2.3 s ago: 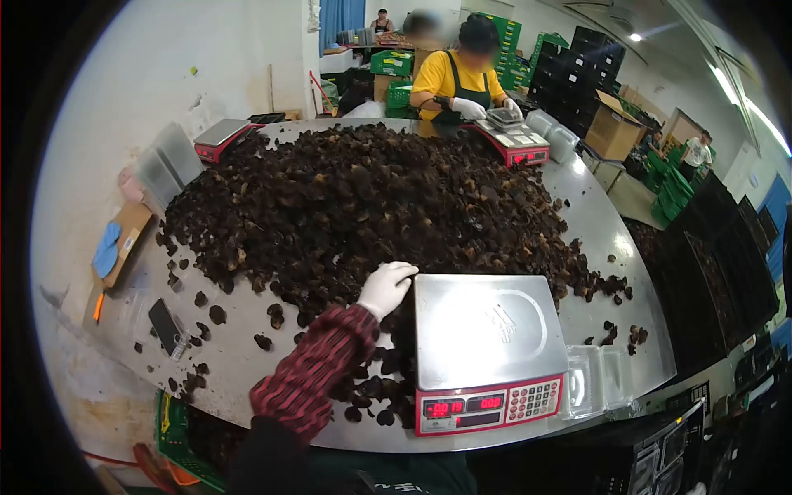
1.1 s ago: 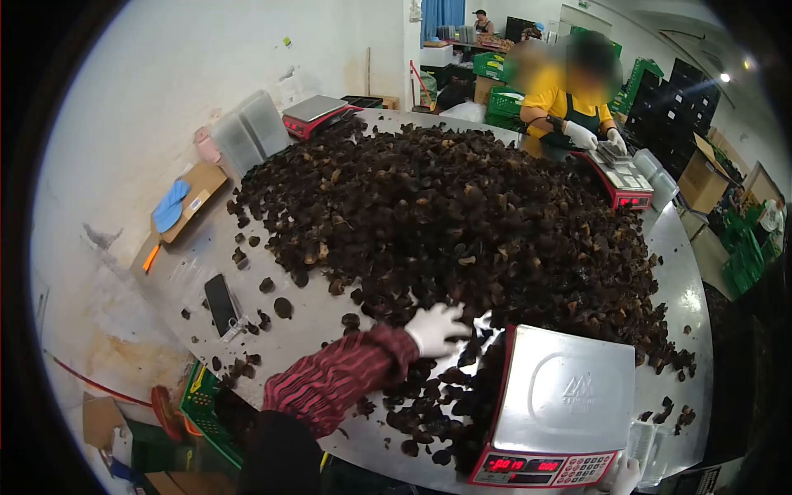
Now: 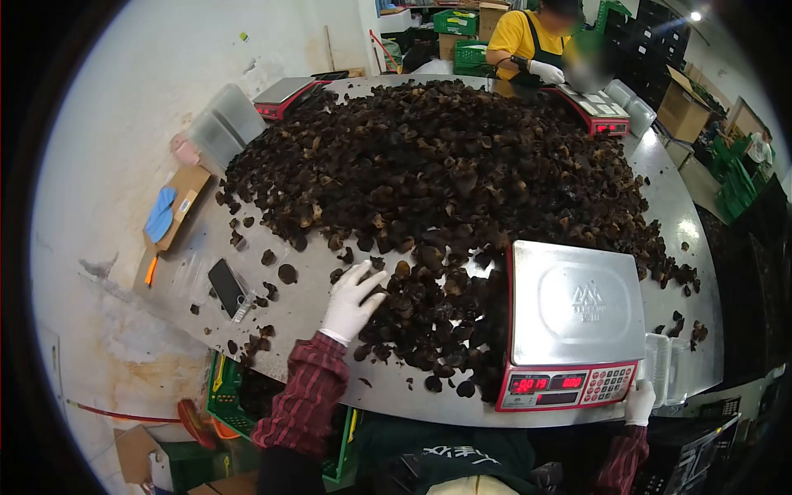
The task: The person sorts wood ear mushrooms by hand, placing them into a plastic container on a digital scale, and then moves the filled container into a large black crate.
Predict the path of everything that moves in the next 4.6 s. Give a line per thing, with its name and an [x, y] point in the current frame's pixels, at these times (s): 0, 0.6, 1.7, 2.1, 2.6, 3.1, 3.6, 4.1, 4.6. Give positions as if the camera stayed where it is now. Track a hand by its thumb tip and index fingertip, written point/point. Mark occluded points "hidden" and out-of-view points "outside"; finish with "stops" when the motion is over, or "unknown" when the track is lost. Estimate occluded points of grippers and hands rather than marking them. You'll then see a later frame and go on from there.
clear plastic clamshell container: [663, 369] [659, 341] [558, 296] [553, 298] [553, 298] [553, 298] [565, 285] [561, 297] [561, 297]
handful of wood ear mushrooms: [415, 316] [415, 316] [558, 326] [550, 324] [550, 324] [550, 324] hidden hidden hidden
handful of wood ear mushrooms: hidden hidden hidden [407, 346] [421, 347] [437, 310] [573, 331] [551, 325] [551, 325]
left hand: [383, 298]/[385, 275] [410, 339]/[410, 305] [539, 345]/[565, 322] [372, 307]/[369, 285] [404, 341]/[412, 326] [442, 315]/[450, 296] [564, 344]/[594, 319] [437, 411]/[447, 381] [427, 318]/[427, 311]
right hand: [633, 383]/[636, 386] [634, 372]/[638, 377] [601, 332]/[592, 338] [536, 379]/[540, 379] [430, 361]/[442, 330] [457, 330]/[467, 299] [571, 359]/[594, 320] [633, 360]/[626, 355] [624, 369]/[618, 364]

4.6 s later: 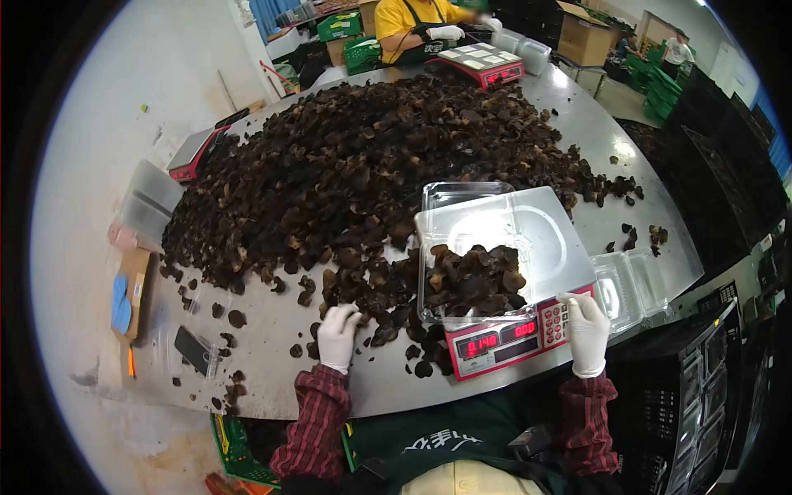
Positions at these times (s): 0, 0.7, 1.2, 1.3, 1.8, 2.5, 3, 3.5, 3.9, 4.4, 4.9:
clear plastic clamshell container: [470, 252] [470, 252] [470, 252] [470, 252] [474, 247] [474, 278] [466, 281] [712, 360] [710, 367] hidden hidden
left hand: [358, 315]/[355, 309] [428, 276]/[435, 257] [346, 279]/[343, 271] [350, 271]/[347, 263] [451, 278]/[484, 265] [413, 237]/[411, 215] [427, 318]/[419, 291] [465, 352]/[469, 329] [446, 352]/[452, 341] [401, 337]/[403, 323] [385, 282]/[376, 252]
right hand: [571, 299]/[562, 296] [554, 293]/[547, 290] [559, 297]/[553, 293] [559, 297]/[553, 293] [546, 303]/[544, 300] [552, 298]/[528, 322] [526, 308]/[518, 317] [721, 376]/[728, 366] [728, 369]/[731, 377] [599, 311]/[604, 308] [606, 307]/[618, 310]

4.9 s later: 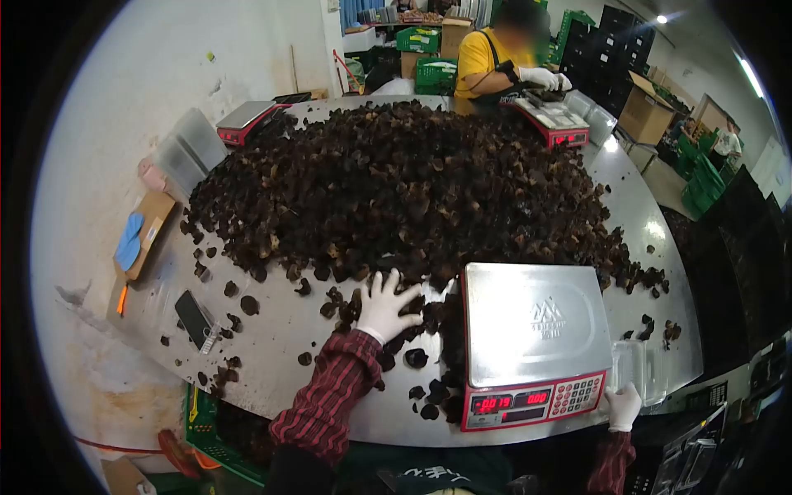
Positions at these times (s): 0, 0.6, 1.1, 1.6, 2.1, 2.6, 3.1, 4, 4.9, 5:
clear plastic clamshell container: [637, 370] [563, 323] [558, 331] [569, 332] [556, 330] [538, 330] [542, 332] [533, 315] [527, 321] [527, 321]
handful of wood ear mushrooms: hidden hidden [407, 327] [414, 325] [469, 306] [529, 362] [529, 362] hidden hidden hidden
left hand: [418, 320]/[417, 288] [423, 274]/[424, 258] [409, 266]/[419, 259] [414, 331]/[420, 312] [473, 312]/[475, 301] [488, 387]/[495, 368] [402, 362]/[395, 331] [535, 362]/[542, 350] [332, 323]/[329, 301] [351, 323]/[345, 291]
right hand: [611, 390]/[621, 396] [549, 406]/[567, 396] [614, 381]/[606, 391] [603, 379]/[603, 384] [579, 372]/[574, 378] [578, 369]/[570, 374] [581, 372]/[573, 378] [565, 365]/[561, 368] [396, 413]/[430, 373] [394, 403]/[431, 360]

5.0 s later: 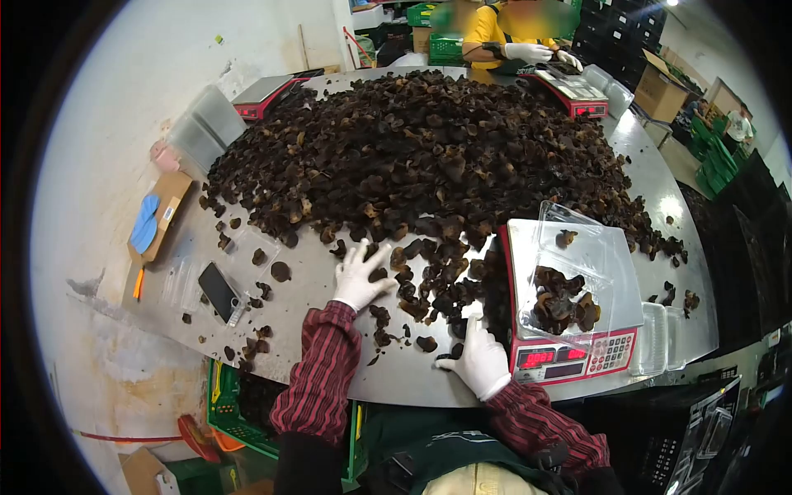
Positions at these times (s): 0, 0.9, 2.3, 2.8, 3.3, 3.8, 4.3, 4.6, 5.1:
handful of wood ear mushrooms: hidden hidden hidden hidden hidden hidden [386, 243] [540, 251] [586, 293]
left hand: [392, 282]/[385, 249] [593, 324]/[600, 295] [399, 272]/[406, 258] [454, 243]/[462, 220] [350, 325]/[353, 307] [387, 224]/[382, 191] [396, 242]/[393, 235] [552, 264]/[558, 243] [570, 309]/[591, 265]
right hand: [439, 363]/[476, 316] [596, 315]/[604, 300] [582, 238]/[592, 235] [630, 314]/[638, 310] [611, 310]/[608, 306] [618, 301]/[614, 306] [616, 311]/[613, 312] [609, 316]/[620, 312] [613, 326]/[619, 321]

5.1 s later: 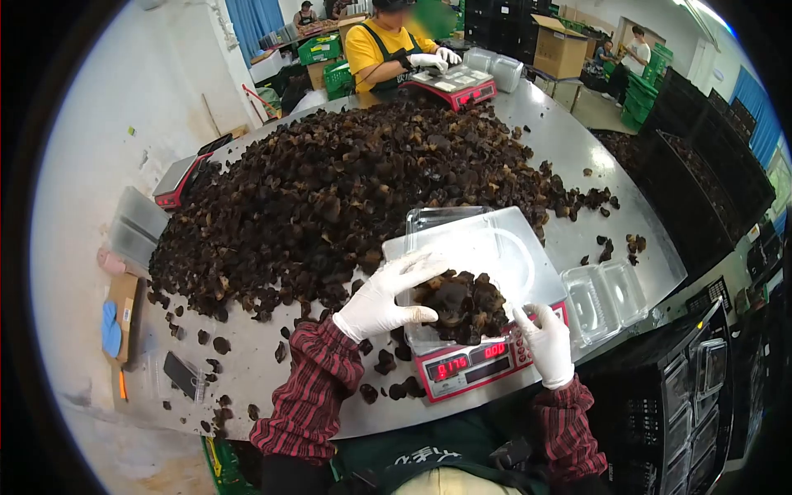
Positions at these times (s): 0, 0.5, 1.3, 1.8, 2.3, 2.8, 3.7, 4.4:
clear plastic clamshell container: [455, 277] [451, 274] [452, 277] [452, 275] [452, 277] [454, 299] [677, 355] hidden
left hand: [436, 320]/[449, 268] [479, 318]/[480, 279] [398, 247]/[398, 233] [365, 353]/[365, 345] [439, 284]/[442, 272] [392, 290]/[398, 280] [453, 378]/[459, 372] [409, 376]/[410, 370]
right hand: [516, 315]/[527, 306] [504, 310]/[504, 312] [530, 315]/[522, 334] [538, 312]/[529, 330] [525, 321]/[519, 336] [538, 311]/[503, 342] [697, 384]/[690, 386] [711, 368]/[695, 376]

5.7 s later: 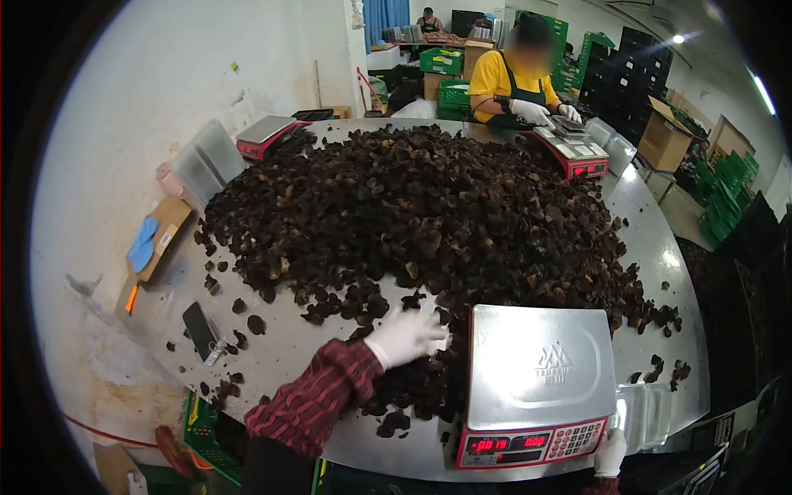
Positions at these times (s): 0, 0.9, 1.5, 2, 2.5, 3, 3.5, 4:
clear plastic clamshell container: [642, 415] [639, 415] [565, 380] [551, 375] [534, 369] [536, 363] stops
handful of wood ear mushrooms: hidden hidden [420, 394] [428, 394] [527, 394] stops
left hand: [432, 346]/[444, 331] [378, 324]/[382, 322] [299, 398]/[297, 378] [419, 401]/[430, 386] [504, 407]/[521, 395] [384, 362]/[390, 355] [256, 403]/[246, 375] [386, 424]/[388, 406]
right hand: [605, 434]/[608, 434] [609, 430]/[616, 437] [545, 441]/[561, 447] [580, 426]/[584, 430] [572, 414]/[565, 419] [585, 429]/[579, 431] [415, 450]/[433, 434] [402, 438]/[422, 423]

